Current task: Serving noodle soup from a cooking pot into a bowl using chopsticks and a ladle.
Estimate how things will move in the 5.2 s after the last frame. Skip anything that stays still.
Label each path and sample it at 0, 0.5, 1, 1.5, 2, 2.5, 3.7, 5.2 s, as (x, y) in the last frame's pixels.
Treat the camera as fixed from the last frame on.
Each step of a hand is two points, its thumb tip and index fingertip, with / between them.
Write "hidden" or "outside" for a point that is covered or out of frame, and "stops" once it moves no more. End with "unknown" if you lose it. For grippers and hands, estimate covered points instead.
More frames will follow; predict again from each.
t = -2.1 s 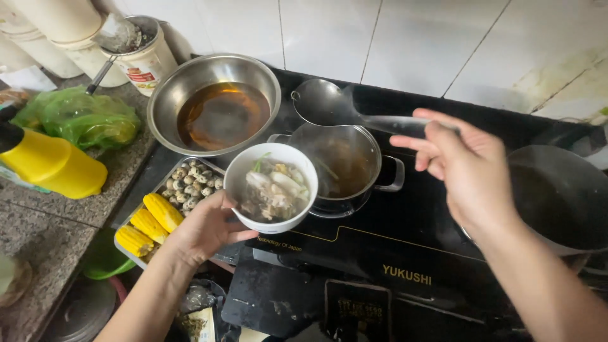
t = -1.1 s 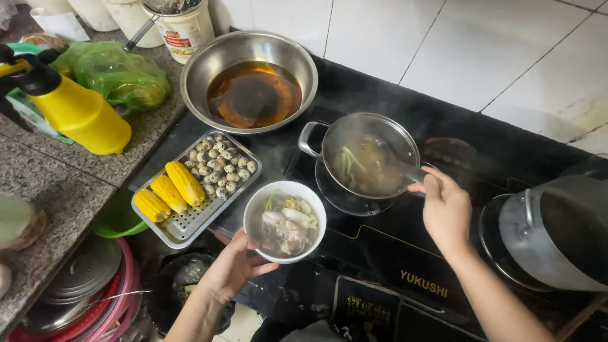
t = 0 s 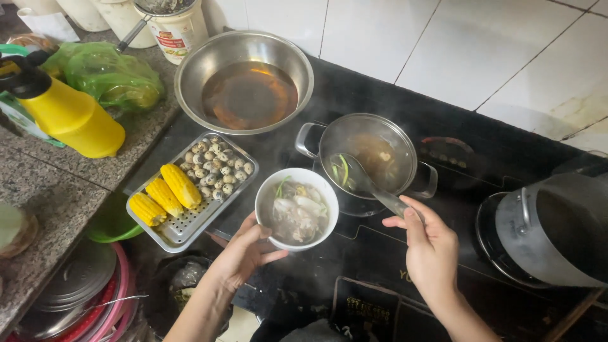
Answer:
metal ladle: (374, 190) (375, 189) (405, 162) (370, 180) (354, 181) (415, 214) (404, 180) (275, 220)
left hand: (271, 233)/(273, 209) (274, 230)/(278, 207) (274, 229)/(276, 205) (274, 231)/(273, 209) (273, 239)/(273, 214) (262, 230)/(275, 215) (262, 249)/(267, 228) (259, 248)/(253, 275)
right hand: (410, 211)/(400, 200) (420, 200)/(410, 195) (465, 171)/(454, 165) (442, 189)/(424, 180) (424, 234)/(408, 219) (475, 242)/(462, 228) (437, 241)/(431, 225) unknown

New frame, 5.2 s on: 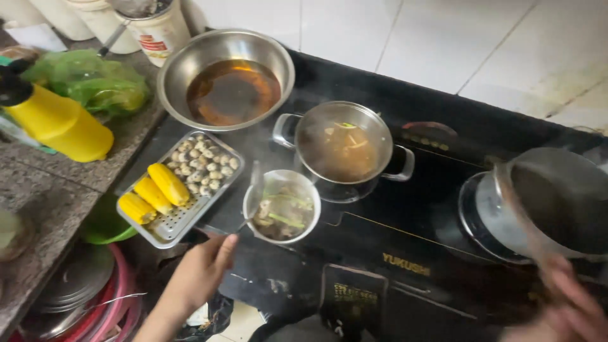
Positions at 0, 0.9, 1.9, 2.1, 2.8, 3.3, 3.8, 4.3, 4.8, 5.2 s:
metal ladle: (251, 211) (245, 215) (239, 211) (236, 211) (234, 218) (279, 109) (330, 116) (332, 122) (327, 128) (323, 134)
pair of wooden chopsticks: hidden (418, 217) (356, 188) (360, 185) (317, 201) (392, 145) (388, 141) (379, 129) (376, 138) (381, 148)
left hand: (235, 238)/(231, 264) (230, 231)/(236, 235) (216, 228)/(223, 231) (215, 229)/(222, 230) (213, 237)/(221, 228) (246, 131)/(264, 125) (305, 131)/(314, 121) (312, 133)/(316, 124) (298, 132)/(306, 129) (291, 141)/(305, 134)

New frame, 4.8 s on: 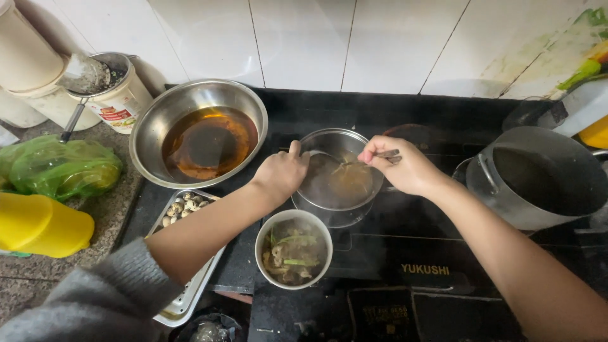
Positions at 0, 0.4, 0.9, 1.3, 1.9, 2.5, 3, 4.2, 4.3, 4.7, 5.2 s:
metal ladle: (317, 157) (317, 165) (316, 172) (308, 156) (309, 168) (326, 176) (334, 189) (327, 199) (327, 198) (328, 200) (308, 192)
pair of wooden chopsticks: (371, 159) (379, 167) (385, 164) (365, 147) (384, 157) (389, 165) (394, 150) (400, 169) (404, 168) (393, 172) (379, 164)
left hand: (290, 169)/(297, 163) (288, 180)/(299, 168) (291, 187)/(294, 181) (282, 177)/(285, 169) (286, 188)/(286, 180) (307, 195)/(310, 198) (310, 204)/(312, 204) (315, 202)/(324, 205) (311, 202)/(322, 218) (315, 210)/(323, 204) (292, 198)/(298, 189)
right hand: (369, 159)/(363, 161) (376, 165)/(371, 168) (384, 158)/(378, 157) (362, 145)/(359, 134) (383, 153)/(381, 140) (381, 159)/(378, 145) (389, 140)/(388, 128) (396, 157)/(381, 147) (400, 154)/(385, 149) (391, 159)/(376, 148) (379, 151)/(363, 139)

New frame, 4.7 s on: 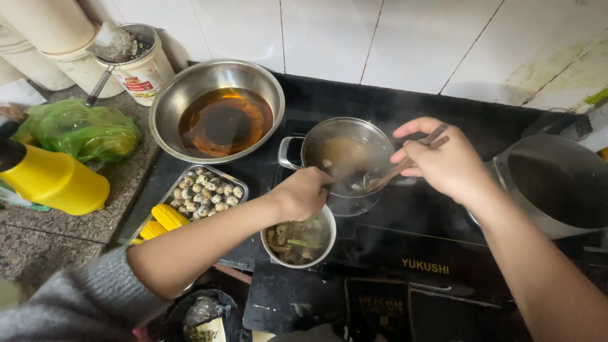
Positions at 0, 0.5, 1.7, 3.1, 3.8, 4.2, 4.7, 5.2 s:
metal ladle: (340, 183) (322, 174) (285, 156) (173, 253) outside (72, 313) (252, 209) (280, 155)
pair of wooden chopsticks: (409, 160) (396, 150) (412, 162) (319, 238) outside (235, 275) (362, 231) (430, 195)
left hand: (326, 192)/(335, 188) (305, 176)/(312, 171) (260, 166)/(272, 158) (122, 283)/(153, 262) outside outside/(51, 327) (219, 223)/(247, 214) (249, 187)/(266, 166)
right hand: (408, 147)/(394, 135) (397, 137)/(383, 124) (418, 137)/(410, 136) (336, 220)/(335, 203) outside/(131, 339) (245, 270)/(247, 253) (370, 234)/(382, 222) (443, 192)/(446, 183)

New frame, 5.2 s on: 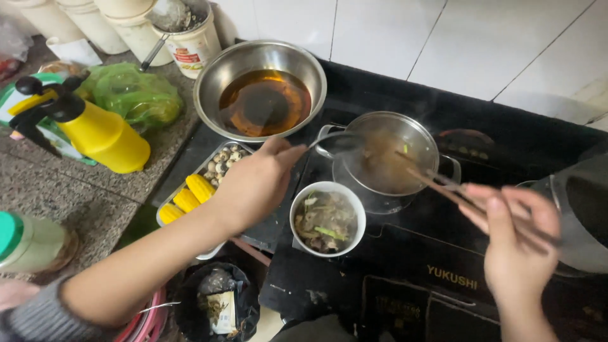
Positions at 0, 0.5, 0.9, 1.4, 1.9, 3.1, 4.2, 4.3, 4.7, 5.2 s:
metal ladle: (321, 142) (367, 127) (358, 139) (362, 162) (374, 177) (387, 177) (370, 175) (354, 169) (304, 183) (316, 170)
pair of wooden chopsticks: (475, 204) (452, 164) (437, 153) (446, 156) (454, 157) (466, 158) (469, 164) (477, 162) (436, 197) (483, 246)
left hand: (286, 169)/(305, 150) (342, 137)/(347, 137) (334, 151)/(337, 150) (346, 159)/(350, 158) (356, 174)/(354, 178) (366, 175)/(371, 185) (362, 176)/(345, 172) (334, 169)/(345, 170) (272, 195)/(297, 183) (286, 187)/(306, 170)
right hand: (491, 203)/(496, 193) (450, 153)/(453, 139) (433, 145)/(431, 137) (439, 148)/(438, 139) (447, 147)/(445, 140) (463, 142)/(455, 139) (470, 148)/(462, 146) (473, 145)/(466, 145) (439, 191)/(441, 183) (502, 239)/(510, 233)

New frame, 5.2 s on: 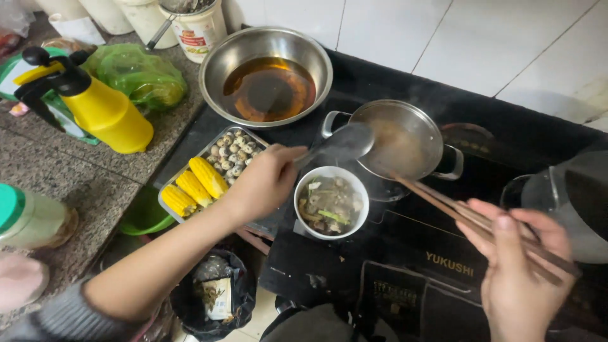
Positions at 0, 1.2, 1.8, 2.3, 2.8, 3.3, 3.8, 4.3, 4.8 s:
metal ladle: (321, 151) (433, 182) (436, 146) (409, 163) (414, 164) (403, 189) (394, 174) (431, 153) (403, 173)
pair of wooden chopsticks: (483, 226) (472, 258) (456, 179) (440, 229) (470, 235) (484, 260) (481, 246) (472, 222) (457, 239)
left hand: (291, 166)/(310, 152) (447, 218)/(434, 208) (312, 222)/(300, 221) (315, 230)/(317, 228) (312, 232)/(315, 227) (318, 229)/(318, 227) (317, 232)/(320, 225) (315, 230)/(319, 226) (312, 227)/(317, 223)
right hand: (501, 219)/(509, 213) (463, 238)/(445, 250) (456, 164)/(453, 154) (443, 166)/(432, 171) (470, 173)/(458, 179) (471, 196)/(455, 204) (464, 220)/(450, 203) (463, 167)/(451, 170) (454, 180)/(444, 186)

